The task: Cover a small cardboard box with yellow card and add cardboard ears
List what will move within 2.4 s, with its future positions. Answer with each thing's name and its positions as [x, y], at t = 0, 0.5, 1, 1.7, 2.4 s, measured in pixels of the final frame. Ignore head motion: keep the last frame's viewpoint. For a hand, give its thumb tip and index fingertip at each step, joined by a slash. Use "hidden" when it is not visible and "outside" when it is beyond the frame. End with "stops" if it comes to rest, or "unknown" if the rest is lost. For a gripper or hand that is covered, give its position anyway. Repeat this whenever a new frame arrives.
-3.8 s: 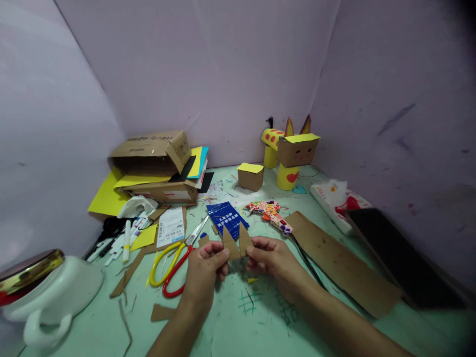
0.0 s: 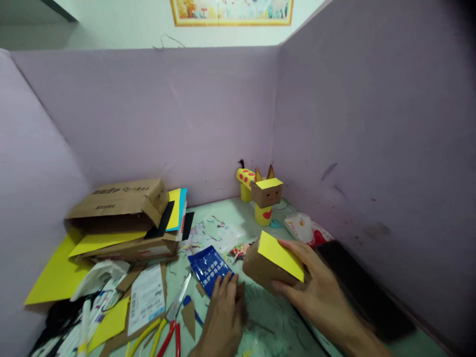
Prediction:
small cardboard box with yellow top: [272, 263] [254, 305] [238, 295] [233, 305] [233, 305]
triangular cardboard ear: [229, 312] [215, 294] [200, 274] [219, 277] [221, 277]
blue plastic packet: [210, 269] [175, 262] [178, 270] stops
left hand: [237, 302]/[241, 278] [197, 281]/[201, 268] [208, 277]/[208, 277] [221, 280]/[223, 280] [220, 288]/[220, 293]
right hand: [275, 275]/[277, 242] [267, 330]/[249, 279] [252, 311]/[237, 266] [232, 274]/[224, 269] [231, 279]/[227, 287]

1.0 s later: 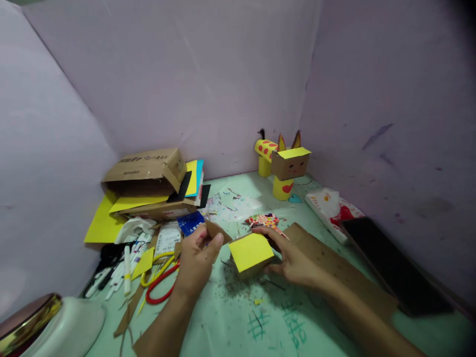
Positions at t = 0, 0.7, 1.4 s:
triangular cardboard ear: [216, 232] [234, 237] [236, 238]
left hand: [224, 235]/[224, 236] [236, 239]/[238, 240] [235, 247]/[235, 251]
right hand: [264, 269]/[252, 231] [247, 237]/[239, 231] [246, 241]/[241, 246]

